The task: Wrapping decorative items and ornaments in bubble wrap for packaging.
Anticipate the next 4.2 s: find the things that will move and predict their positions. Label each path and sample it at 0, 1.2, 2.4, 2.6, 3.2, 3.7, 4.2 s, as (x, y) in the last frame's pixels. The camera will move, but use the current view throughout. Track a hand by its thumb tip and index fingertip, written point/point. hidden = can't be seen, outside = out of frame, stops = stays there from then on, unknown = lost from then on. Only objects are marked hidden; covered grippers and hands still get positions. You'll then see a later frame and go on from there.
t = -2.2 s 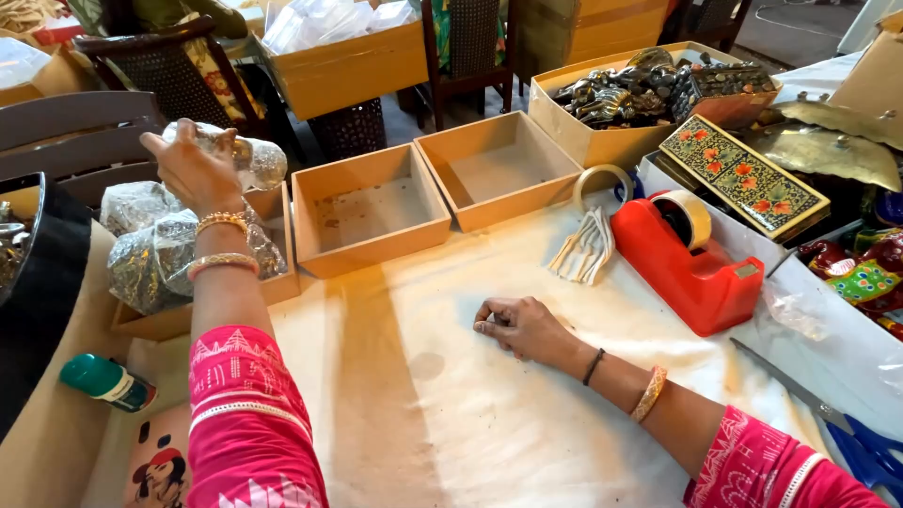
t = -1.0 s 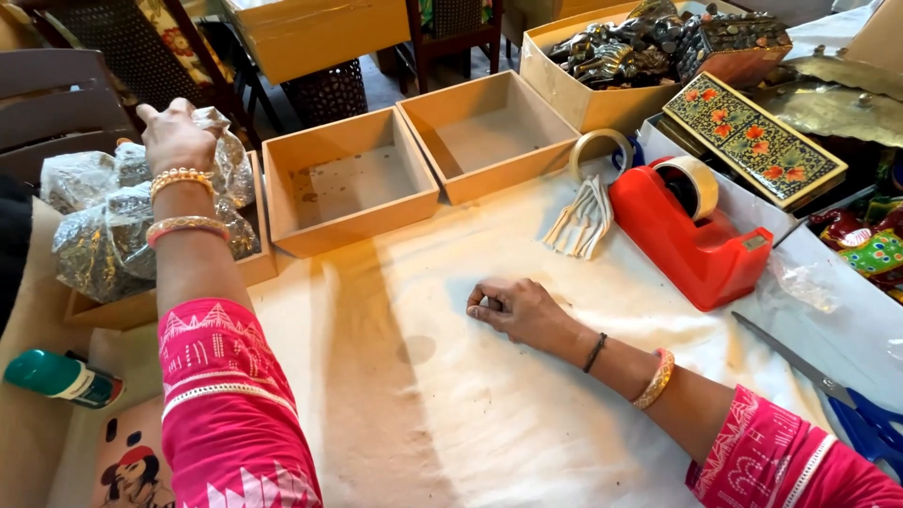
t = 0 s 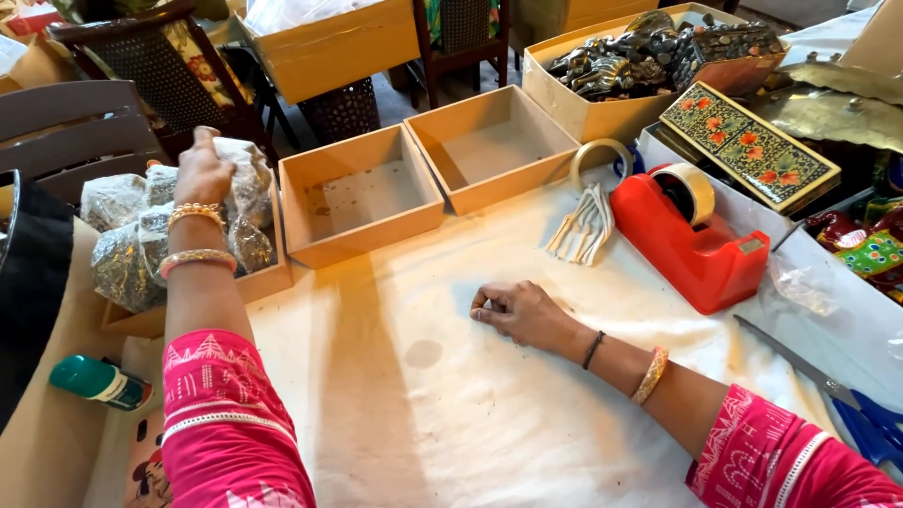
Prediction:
bubble-wrapped ornament: (240, 172) (219, 156) (231, 163) (207, 154) (204, 150) (209, 177) (209, 177)
left hand: (231, 169)/(221, 143) (173, 154)/(159, 132) (259, 188)/(252, 147) (238, 193)/(255, 180) (244, 199)/(258, 178) (564, 481)/(579, 448) outside
right hand: (473, 316)/(479, 317) (475, 316)/(481, 318) (477, 313)/(482, 317) (475, 313)/(480, 317) (477, 313)/(482, 315) (480, 328)/(482, 326) (484, 335)/(487, 334)

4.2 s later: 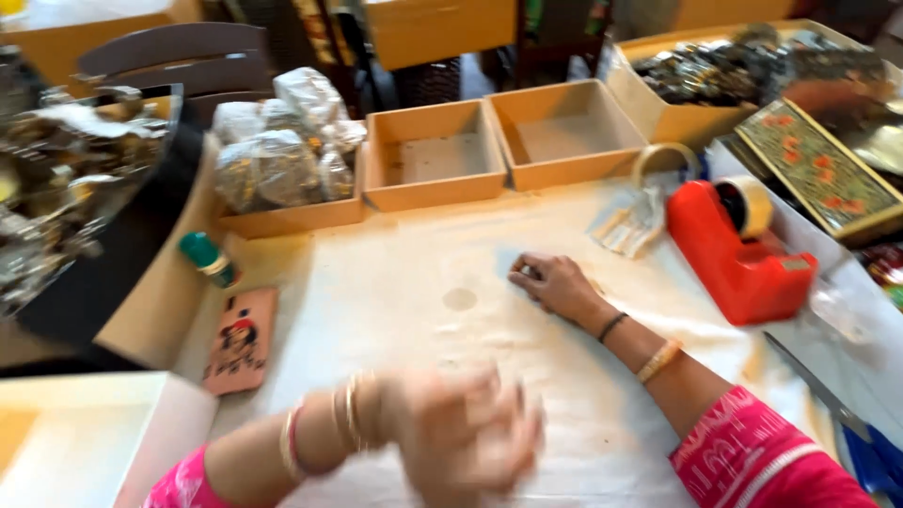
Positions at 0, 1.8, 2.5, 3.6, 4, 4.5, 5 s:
bubble-wrapped ornament: (319, 107) (319, 107) (319, 107) (319, 107) (319, 107) (382, 74) (404, 121)
left hand: (513, 428)/(526, 397) (64, 196)/(48, 202) (130, 115)/(123, 112) (345, 135)/(303, 70) (337, 140)/(318, 66) (383, 115)/(369, 35) (396, 150)/(389, 86)

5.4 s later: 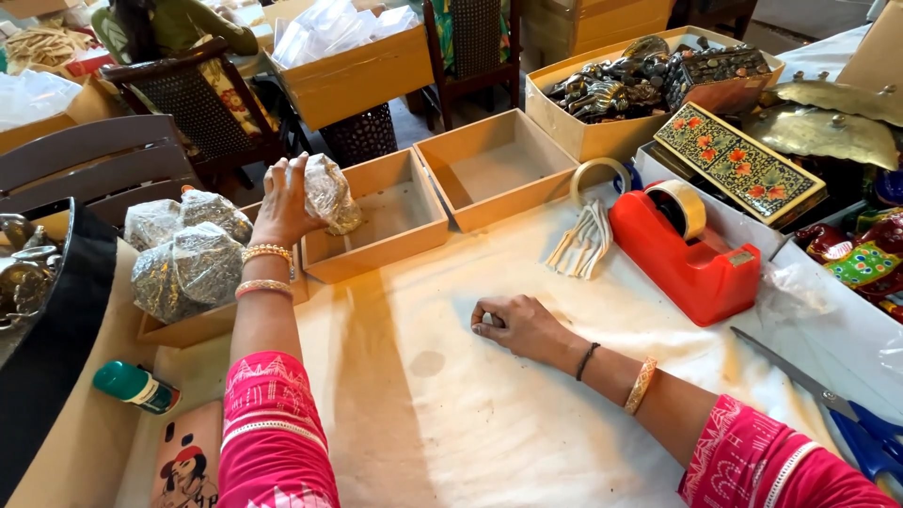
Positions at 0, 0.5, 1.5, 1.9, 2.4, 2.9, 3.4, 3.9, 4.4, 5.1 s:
bubble-wrapped ornament: (330, 193) (292, 219) stops
metal peacock ornament: hidden hidden outside outside outside (375, 260) (427, 300) (455, 353) (443, 355) (413, 352)
small white wiping cloth: (580, 243) (580, 243) (580, 243) (580, 243) (580, 243) (580, 243) (530, 238) (444, 339) (477, 287) (398, 417)
left hand: (327, 227)/(303, 154) (258, 196)/(245, 189) outside outside/(3, 304) outside (347, 262)/(345, 235) (409, 305)/(414, 291) (449, 337)/(454, 316) (421, 353)/(424, 311) (355, 331)/(377, 317)
right hand: (476, 329)/(481, 327) (479, 328)/(482, 324) (474, 331)/(478, 332) (474, 331)/(479, 334) (471, 332)/(475, 331) (517, 274)/(522, 249) (535, 230)/(540, 230) (459, 331)/(450, 295) (502, 283)/(484, 279) (418, 383)/(426, 359)

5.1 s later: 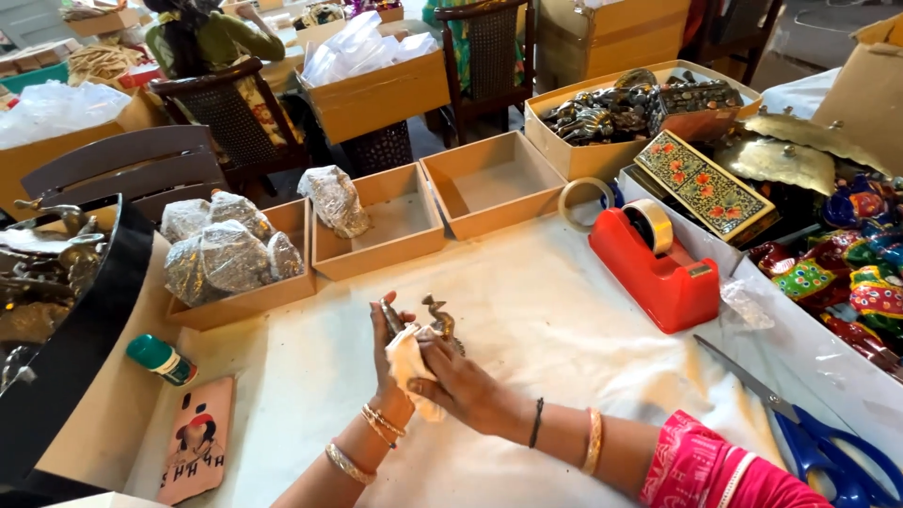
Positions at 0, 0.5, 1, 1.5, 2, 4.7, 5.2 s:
metal peacock ornament: (426, 327) (424, 345) (444, 349) (427, 323) (426, 342) hidden hidden
small white wiping cloth: (412, 364) (458, 308) (471, 306) (458, 321) (466, 356) (528, 269) (528, 269)
left hand: (377, 305)/(396, 296) (386, 295)/(412, 307) (428, 291)/(435, 286) (417, 294)/(420, 276) (412, 301)/(413, 282) (464, 295)/(468, 294) (469, 305)/(476, 297)
right hand: (430, 348)/(437, 330) (476, 331)/(459, 300) (487, 330)/(469, 306) (467, 330)/(464, 296) (455, 352)/(430, 360) outside outside

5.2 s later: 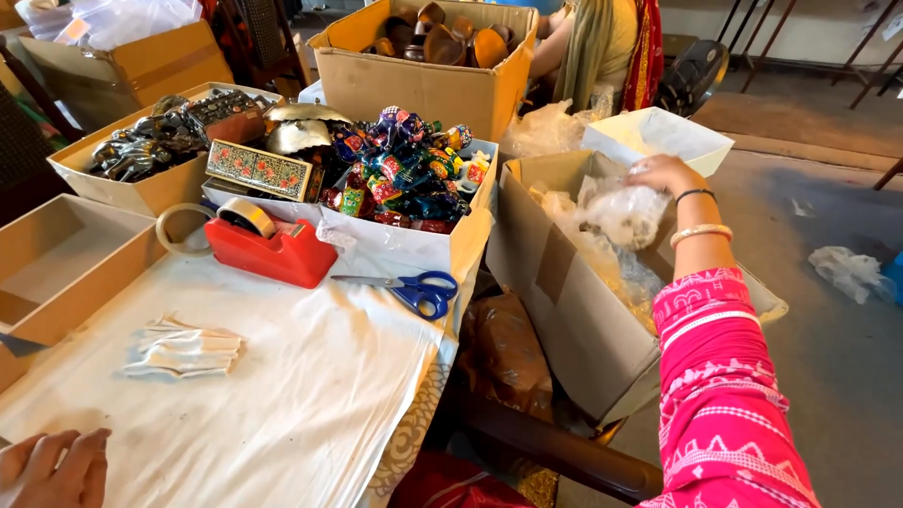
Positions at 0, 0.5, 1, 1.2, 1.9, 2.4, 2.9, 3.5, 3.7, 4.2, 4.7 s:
sheet of bubble wrap: (624, 210) (663, 137) (247, 303) (75, 443) (50, 446) (88, 433) (130, 421) (130, 433) (121, 442) (103, 479) (98, 454)
left hand: (98, 453)/(102, 437) (208, 456)/(224, 422) (209, 457)/(131, 403) (52, 446)/outside (10, 449)/(22, 442) outside (75, 444)/(69, 447) outside outside outside outside
right hand: (621, 183)/(632, 175) (703, 51)/(681, 72) (200, 254)/(199, 258) (45, 440)/outside (25, 404)/(10, 365) (37, 383)/(26, 345) (85, 340)/(83, 349) (89, 340)/(101, 357) (79, 355)/(86, 355) (91, 384)/(104, 387) (57, 379)/(40, 370)

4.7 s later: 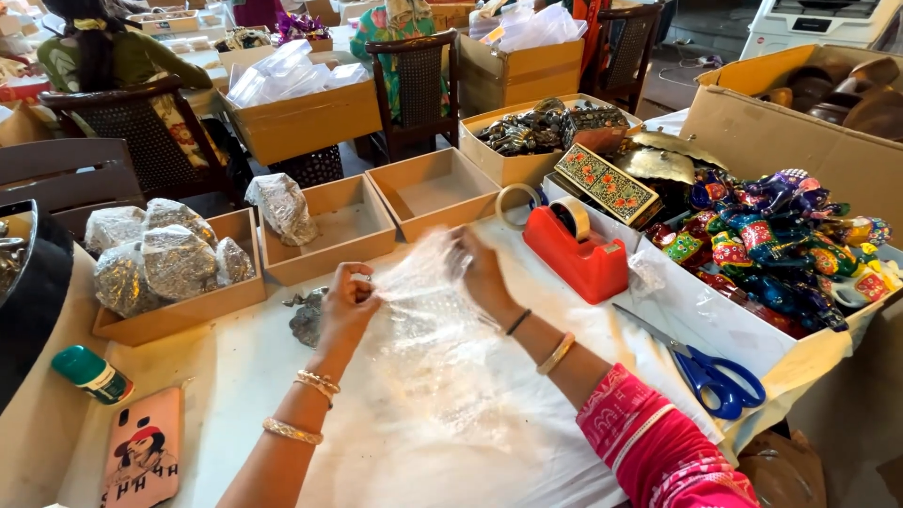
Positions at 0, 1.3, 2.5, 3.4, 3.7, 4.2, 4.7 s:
sheet of bubble wrap: (426, 317) (436, 374) (417, 342) (415, 325) (419, 321) (439, 306) (452, 301)
left hand: (384, 297)/(371, 273) (395, 309)/(395, 292) (375, 317)/(376, 311) (323, 354)/(331, 330) (312, 338)/(323, 327) (327, 307)/(323, 299) (388, 314)/(380, 302)
right hand: (442, 259)/(438, 249) (419, 301)/(429, 292) (463, 271)/(471, 268) (503, 241)/(506, 252) (486, 243)/(494, 228) (385, 373)/(386, 362) (399, 318)/(405, 324)

